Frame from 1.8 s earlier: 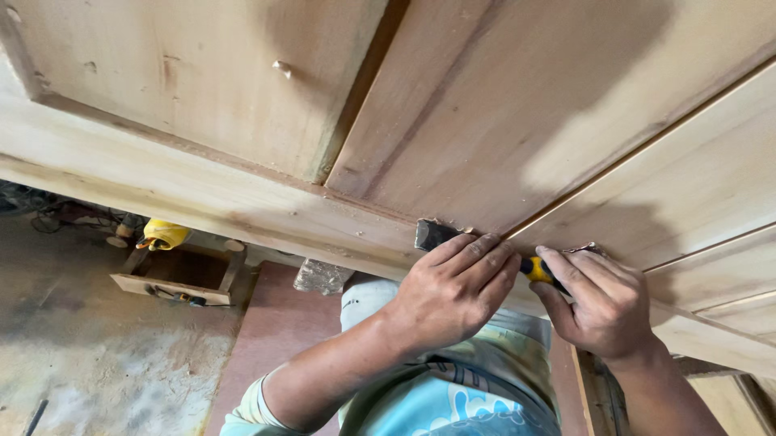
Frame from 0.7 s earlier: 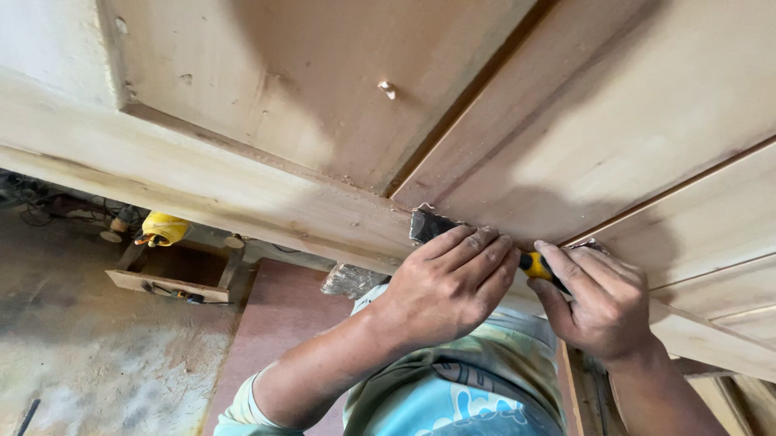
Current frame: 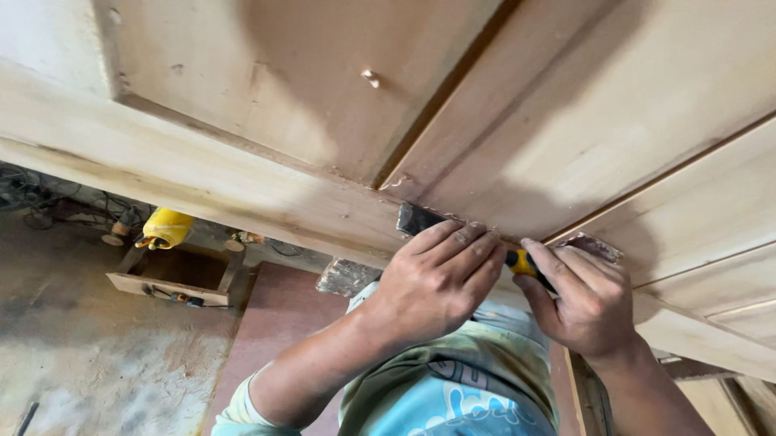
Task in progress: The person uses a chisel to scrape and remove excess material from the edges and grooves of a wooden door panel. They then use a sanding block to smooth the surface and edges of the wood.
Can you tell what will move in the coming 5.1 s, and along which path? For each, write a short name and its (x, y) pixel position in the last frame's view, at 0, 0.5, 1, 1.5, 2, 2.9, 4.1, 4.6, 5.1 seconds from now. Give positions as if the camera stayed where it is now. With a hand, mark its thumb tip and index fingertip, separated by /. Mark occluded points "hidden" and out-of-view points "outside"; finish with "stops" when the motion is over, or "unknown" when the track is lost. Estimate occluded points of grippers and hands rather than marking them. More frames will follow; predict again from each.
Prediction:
chisel with yellow and black handle: (504, 256) (471, 248) (462, 245) (462, 238) (455, 235) (429, 241) (418, 225) (412, 210) outside
left hand: (482, 279)/(493, 248) (482, 276)/(494, 246) (482, 276)/(496, 246) (477, 272)/(493, 241) (476, 268)/(491, 239) (467, 265)/(481, 236) (457, 256)/(468, 224) (444, 246)/(456, 217) (319, 175)/(294, 162)
right hand: (519, 273)/(527, 239) (527, 270)/(533, 237) (530, 267)/(536, 233) (526, 264)/(534, 233) (525, 262)/(533, 229) (514, 254)/(523, 221) (505, 246)/(513, 212) (497, 239)/(503, 207) (711, 47)/(731, 20)

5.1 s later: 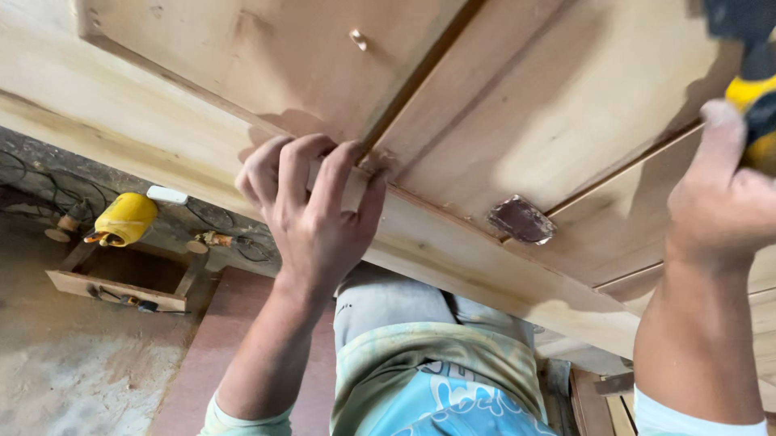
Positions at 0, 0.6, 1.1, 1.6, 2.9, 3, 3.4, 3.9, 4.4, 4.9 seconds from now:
chisel with yellow and black handle: (757, 67) outside stops
dark red sandpaper piece: (521, 220) (453, 251) (376, 194) (208, 101) (287, 166) (212, 115) (249, 147) (232, 179) (192, 137) (151, 92)
left hand: (370, 172)/(353, 154) (163, 181)/(124, 149) (185, 104)/(81, 91) (181, 127)/(69, 106) (179, 124)/(65, 109) (180, 123)/(68, 110) (177, 125)/(62, 110) (172, 120)/(55, 103) (168, 118)/(57, 101) (143, 126)/(30, 108)
right hand: (722, 123)/(738, 106) (438, 261)/(477, 232) (388, 192)/(385, 182) (221, 101)/(234, 101) (295, 170)/(302, 166) (224, 120)/(239, 123) (254, 139)/(265, 137) (234, 163)/(232, 155) (219, 119)/(224, 118) (164, 97)/(166, 89)

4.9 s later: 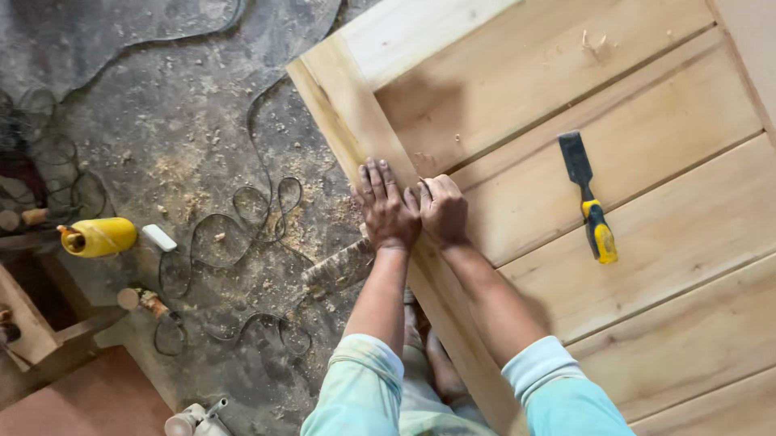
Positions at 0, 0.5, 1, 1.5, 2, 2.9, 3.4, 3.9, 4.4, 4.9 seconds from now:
right hand: (423, 189)/(424, 187) (423, 191)/(423, 185) (424, 191)/(425, 183) (430, 201)/(432, 189) (429, 198)/(428, 188) (438, 214)/(438, 208) (435, 215)/(436, 208) (438, 214)/(438, 204) (430, 210)/(430, 200) (435, 216)/(434, 204)

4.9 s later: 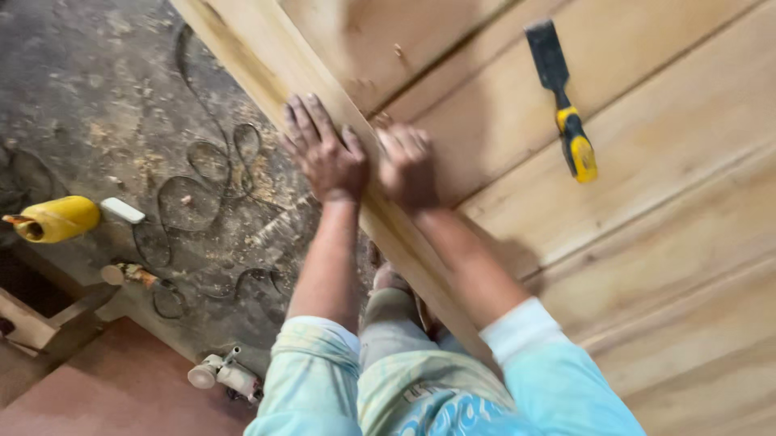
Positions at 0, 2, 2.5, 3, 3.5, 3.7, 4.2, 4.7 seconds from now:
dark red sandpaper piece: hidden hidden hidden (413, 209) (414, 213) (398, 186) (390, 173) (381, 160)

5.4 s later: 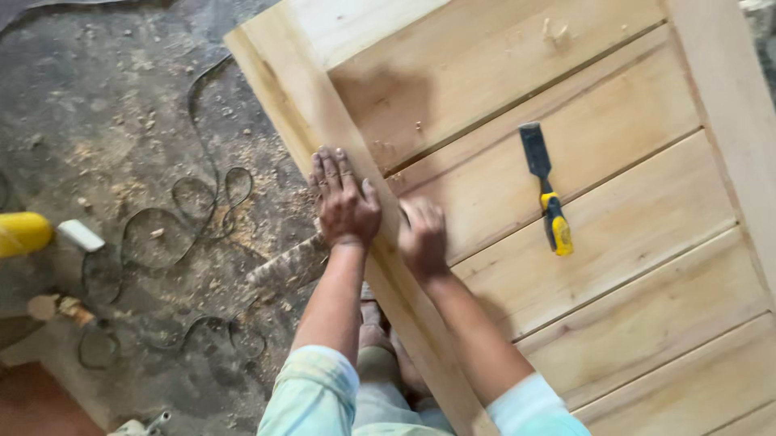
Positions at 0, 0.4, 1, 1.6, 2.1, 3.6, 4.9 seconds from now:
chisel with yellow and black handle: (546, 188) (546, 188) (546, 188) (546, 188) hidden (476, 367) (473, 368)
dark red sandpaper piece: (404, 214) (388, 191) (443, 293) (532, 246) stops
left hand: (366, 173)/(334, 138) (363, 171)/(332, 136) (361, 175)/(336, 142) (356, 178)/(328, 148) (496, 321)/(497, 318) (480, 363)/(486, 350) (476, 361)/(481, 350)
right hand: (406, 223)/(403, 213) (396, 200)/(394, 194) (448, 294)/(446, 284) (559, 269)/(574, 263) unknown

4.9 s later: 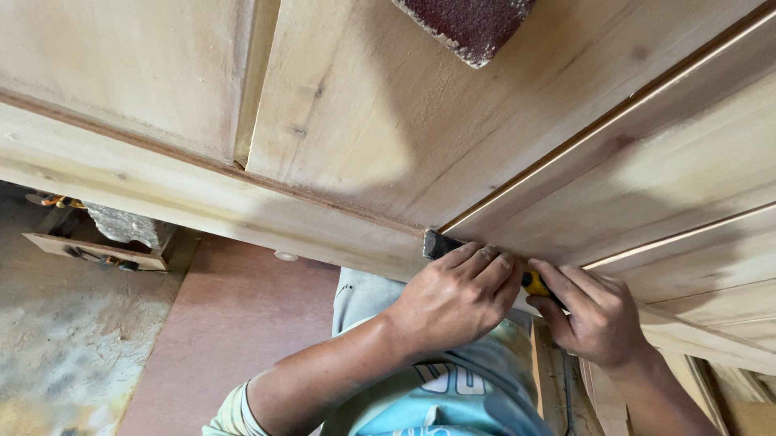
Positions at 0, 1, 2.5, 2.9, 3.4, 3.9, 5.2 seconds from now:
chisel with yellow and black handle: (514, 275) (512, 275) (522, 273) (524, 274) (530, 271) (529, 266) (518, 269)
left hand: (499, 289)/(511, 260) (491, 293)/(505, 266) (505, 287)/(520, 261) (504, 287)/(520, 261) (497, 285)/(512, 259) (487, 279)/(505, 253) (500, 282)/(513, 253)
right hand: (535, 297)/(538, 260) (527, 299)/(531, 264) (540, 291)/(543, 254) (537, 290)/(541, 254) (526, 290)/(532, 254) (517, 286)/(524, 250) (529, 284)/(535, 248)

